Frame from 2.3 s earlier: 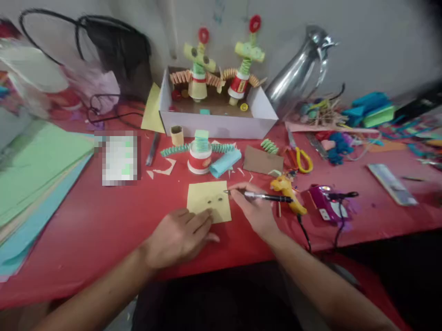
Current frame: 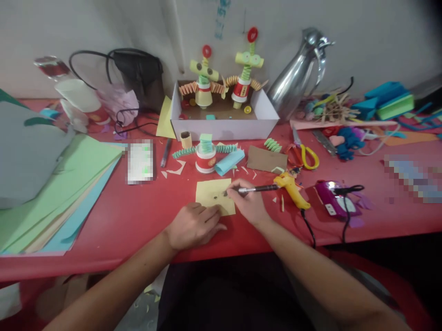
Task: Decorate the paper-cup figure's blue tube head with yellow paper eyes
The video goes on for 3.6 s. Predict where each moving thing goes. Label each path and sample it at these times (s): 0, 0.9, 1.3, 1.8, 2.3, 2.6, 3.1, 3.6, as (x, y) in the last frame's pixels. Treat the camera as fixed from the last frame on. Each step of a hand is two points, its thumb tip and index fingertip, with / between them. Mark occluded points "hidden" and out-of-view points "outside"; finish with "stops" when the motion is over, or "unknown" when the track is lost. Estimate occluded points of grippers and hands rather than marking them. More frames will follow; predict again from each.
black marker pen: (253, 189) (254, 205) (246, 198) stops
yellow paper sheet: (213, 196) (213, 196) (213, 196) (213, 196) (213, 196) (215, 198) (207, 204) (206, 196)
left hand: (223, 227)/(221, 216) (184, 212)/(187, 211) (184, 213)/(188, 211) (185, 212)/(188, 206) (194, 203)/(189, 190) (204, 193)/(199, 191) (188, 211)/(199, 214) (195, 221)/(205, 222)
right hand: (228, 190)/(230, 194) (257, 193)/(242, 181) (259, 205)/(245, 192) (248, 204)/(240, 193) (245, 197)/(239, 182) (245, 197)/(239, 186) stops

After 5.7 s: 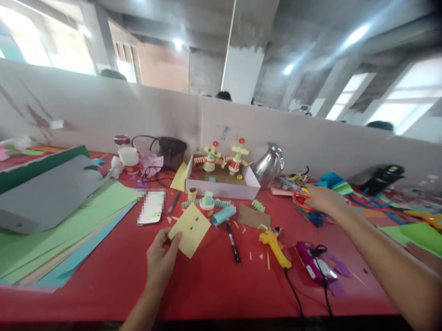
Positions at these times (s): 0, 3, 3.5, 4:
red and yellow scissors: (296, 195) (217, 272) (226, 280) (236, 289)
yellow paper sheet: (190, 230) (171, 247) (173, 247) (189, 260)
left hand: (181, 232)/(176, 230) (179, 252)/(180, 240) (177, 254)/(179, 242) (189, 270)/(191, 263)
right hand: (306, 196)/(304, 189) (219, 266)/(214, 297) unknown

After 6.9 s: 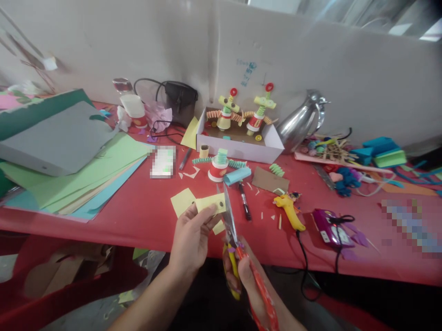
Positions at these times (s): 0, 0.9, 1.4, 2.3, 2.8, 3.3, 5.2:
small yellow paper rectangle: (211, 204) (207, 204) (203, 198) (205, 197) (207, 195) (209, 195) (219, 207)
left hand: (217, 204)/(213, 202) (213, 203)/(209, 203) (208, 198)/(206, 198) (211, 209)/(205, 212) (207, 205)/(202, 209) (204, 203)/(200, 206) (213, 216)/(208, 216)

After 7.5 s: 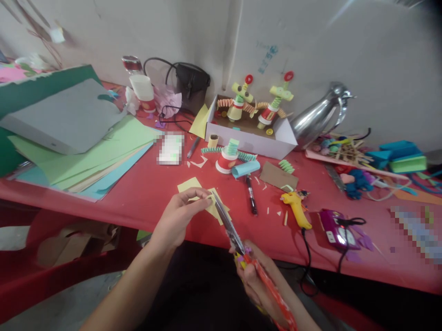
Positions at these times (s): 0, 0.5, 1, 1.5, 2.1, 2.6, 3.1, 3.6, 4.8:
red and yellow scissors: (243, 254) (244, 255) (244, 257) (249, 248) (226, 265) (240, 250) (242, 250) (244, 248) (246, 254)
yellow paper sheet: (189, 186) (189, 186) (189, 186) (189, 186) (179, 169) (198, 197) (212, 204) (214, 207) (210, 197)
small yellow paper rectangle: (218, 210) (208, 215) (208, 215) (208, 215) (208, 215) hidden hidden hidden hidden
round yellow paper eye: hidden (209, 198) (207, 198) (166, 191) hidden hidden (166, 192) stops
left hand: (212, 198)/(207, 200) (211, 197)/(207, 201) (210, 198)/(207, 200) (170, 189)/(166, 187) (180, 168)/(172, 163) (201, 190)/(190, 180) (212, 198)/(201, 185) (218, 209)/(202, 190) (207, 201)/(194, 183)
right hand: (245, 262)/(232, 255) (244, 268)/(231, 259) (244, 271)/(232, 260) (249, 249)/(237, 248) (227, 264)/(218, 272) (249, 264)/(226, 250) (250, 256)/(231, 252) (251, 253)/(232, 251) (248, 259)/(232, 253)

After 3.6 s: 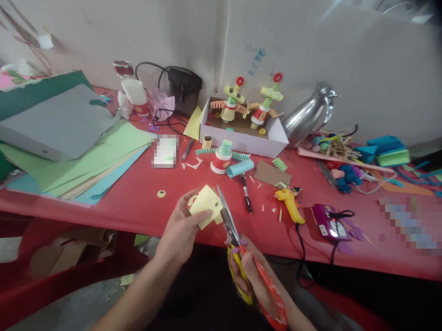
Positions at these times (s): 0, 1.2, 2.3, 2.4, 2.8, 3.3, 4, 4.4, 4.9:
red and yellow scissors: (239, 246) (241, 251) (237, 255) (237, 254) (237, 253) (238, 255) (238, 257) stops
yellow paper sheet: (207, 206) (203, 197) (206, 191) (207, 190) (211, 195) (214, 198) (218, 200) (217, 204) (215, 206)
left hand: (212, 209)/(197, 191) (202, 202)/(189, 185) (195, 192)/(187, 182) (201, 199)/(192, 188) (210, 206)/(198, 192) (211, 208)/(199, 192) (205, 204)/(193, 187) (200, 201)/(189, 185) (201, 202)/(190, 185)
right hand: (245, 249)/(228, 249) (242, 255)/(228, 252) (235, 260)/(226, 256) (235, 259)/(225, 255) (238, 262)/(225, 255) (239, 259)/(225, 256) (239, 262)/(225, 258) (238, 266)/(225, 260) (238, 267)/(225, 262)

